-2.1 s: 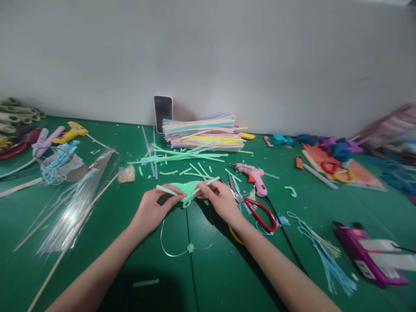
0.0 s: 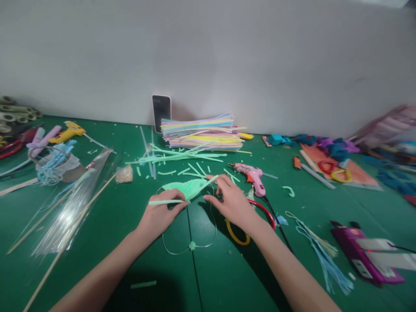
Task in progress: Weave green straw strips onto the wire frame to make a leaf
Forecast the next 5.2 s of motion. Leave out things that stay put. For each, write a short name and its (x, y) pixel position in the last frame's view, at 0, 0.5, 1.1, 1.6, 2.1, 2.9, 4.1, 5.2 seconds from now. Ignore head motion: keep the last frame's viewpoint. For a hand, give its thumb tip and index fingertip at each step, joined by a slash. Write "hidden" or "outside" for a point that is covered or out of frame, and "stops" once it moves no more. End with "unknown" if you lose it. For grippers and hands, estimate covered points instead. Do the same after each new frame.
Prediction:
green woven leaf on wire frame: (187, 188) (186, 185) (186, 180) (181, 170) (184, 176) (193, 187) (194, 200) (211, 180)
long green fuzzy strip: (188, 200) (187, 197) (188, 195) (179, 184) (179, 190) (182, 199) (177, 206) (197, 180)
left hand: (186, 201)/(186, 204) (184, 200)/(184, 204) (178, 196)/(174, 204) (170, 185)/(164, 189) (173, 189)/(169, 187) (171, 185)/(176, 187) (160, 178)/(153, 168) (145, 170)/(153, 172)
right hand: (204, 196)/(205, 187) (195, 191)/(194, 195) (203, 184)/(204, 189) (219, 172)/(216, 175) (210, 178)/(218, 173) (203, 191)/(204, 178) (200, 193)/(200, 197) (216, 177)/(215, 180)

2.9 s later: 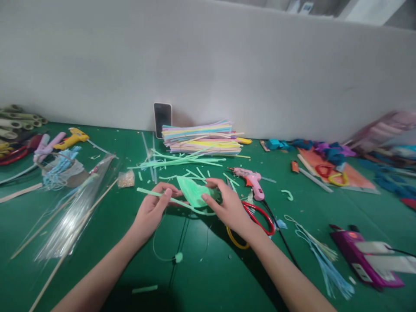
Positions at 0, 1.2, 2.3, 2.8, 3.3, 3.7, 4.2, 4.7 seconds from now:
green woven leaf on wire frame: (194, 192) (195, 204) (211, 185) (195, 195) (186, 212) (187, 217) (183, 236) (183, 223)
long green fuzzy strip: (183, 204) (178, 210) (197, 185) (184, 181) (177, 196) (180, 200) (178, 213) (176, 205)
left hand: (172, 189)/(177, 192) (162, 183)/(155, 173) (147, 175)/(155, 177) (171, 185)/(175, 184) (176, 195)/(175, 195) (181, 198)/(177, 203) (182, 216)/(176, 218) (154, 181)/(155, 179)
right hand: (203, 195)/(204, 183) (200, 197)/(201, 201) (216, 181)/(215, 184) (199, 198)/(203, 196) (190, 213)/(187, 205) (188, 210)/(185, 210) (198, 199)/(191, 201) (199, 192)/(199, 197)

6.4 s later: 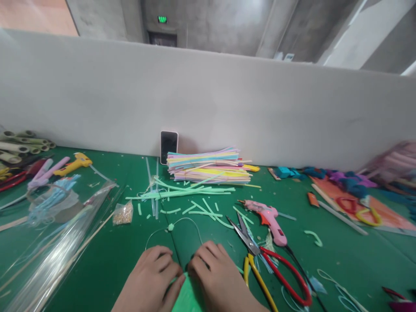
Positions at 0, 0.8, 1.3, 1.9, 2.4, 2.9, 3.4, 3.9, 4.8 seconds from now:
green woven leaf on wire frame: (187, 296) outside (198, 306) (192, 289) (194, 289) (193, 289) (194, 292) (184, 289) (176, 288)
long green fuzzy strip: (186, 275) (189, 282) (196, 278) (161, 272) (163, 267) (162, 269) (159, 271) (162, 264) (158, 266)
left hand: (180, 276)/(179, 283) (186, 290)/(189, 281) outside/(197, 278) (183, 303)/(205, 273) outside/(211, 274) outside/(213, 274) (202, 304)/(204, 269) (200, 304)/(212, 275) outside/(209, 277)
right hand: (195, 271)/(195, 270) (201, 294)/(190, 274) (235, 269)/(224, 259) (228, 284)/(223, 285) (228, 284)/(226, 290) (231, 291)/(223, 288) (228, 288)/(226, 282) (224, 292)/(216, 287) (209, 262)/(212, 261)

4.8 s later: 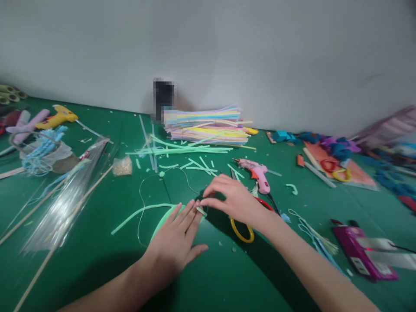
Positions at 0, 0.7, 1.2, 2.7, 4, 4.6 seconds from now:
green woven leaf on wire frame: (177, 220) (181, 216) (183, 214) (193, 221) (188, 220) (188, 217)
long green fuzzy strip: (161, 205) (137, 214) (135, 212) (172, 211) (170, 210) (169, 208)
left hand: (208, 244)/(204, 213) (185, 224)/(184, 199) (185, 215)/(190, 200) (205, 228)/(210, 208) (198, 226)/(209, 214) (199, 226)/(206, 210)
right hand: (205, 201)/(208, 201) (212, 219)/(213, 205) (201, 213)/(200, 203) (222, 210)/(215, 209) (213, 207)/(214, 208) (228, 219)/(225, 214)

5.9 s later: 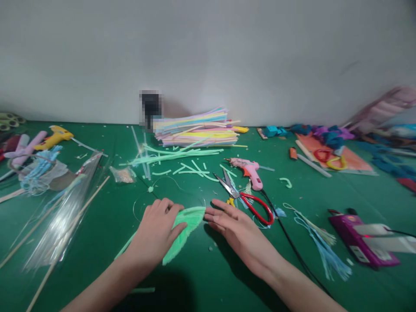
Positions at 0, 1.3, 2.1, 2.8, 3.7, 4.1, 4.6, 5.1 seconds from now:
green woven leaf on wire frame: (182, 227) (191, 176) (186, 194) (185, 193) (184, 191) (184, 191) (183, 190) (185, 193)
long green fuzzy strip: (133, 237) (172, 188) (189, 213) (204, 209) hidden hidden hidden hidden
left hand: (183, 220)/(183, 210) (187, 159)/(181, 165) (191, 230)/(195, 192) (199, 234)/(201, 201) (199, 242)/(207, 207) (199, 244)/(204, 206) (202, 249)/(204, 207) (190, 253)/(193, 208)
right hand: (213, 212)/(209, 200) (175, 225)/(175, 216) (209, 215)/(207, 217) (214, 205)/(210, 208) (216, 201)/(214, 203) (212, 199)/(212, 201) (199, 202)/(201, 204) (210, 223)/(211, 207)

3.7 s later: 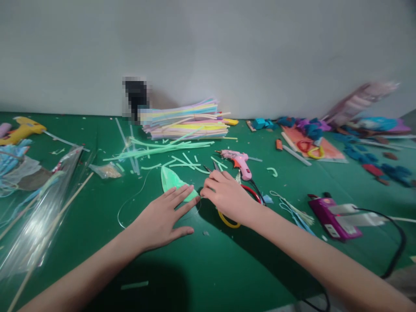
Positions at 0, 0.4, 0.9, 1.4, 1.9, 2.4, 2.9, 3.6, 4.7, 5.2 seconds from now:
green woven leaf on wire frame: (176, 185) (175, 184) (174, 183) (177, 186) (177, 185) (177, 187) (180, 187) (202, 191) (202, 195) (194, 194)
left hand: (192, 232)/(200, 198) (192, 235)/(196, 198) (195, 239)/(196, 199) (184, 244)/(185, 201) (184, 242)/(186, 200) (163, 200)/(161, 199) (162, 184)/(167, 178) (179, 193)/(182, 194) (183, 198)/(185, 194) (178, 195)/(179, 182)
right hand: (208, 193)/(207, 195) (204, 191)/(204, 193) (192, 194)/(193, 196) (202, 214)/(203, 198) (190, 228)/(196, 199) (199, 205)/(197, 187) (188, 210)/(189, 204) (187, 204)/(193, 207) (183, 207)/(182, 208) (200, 190)/(199, 194)

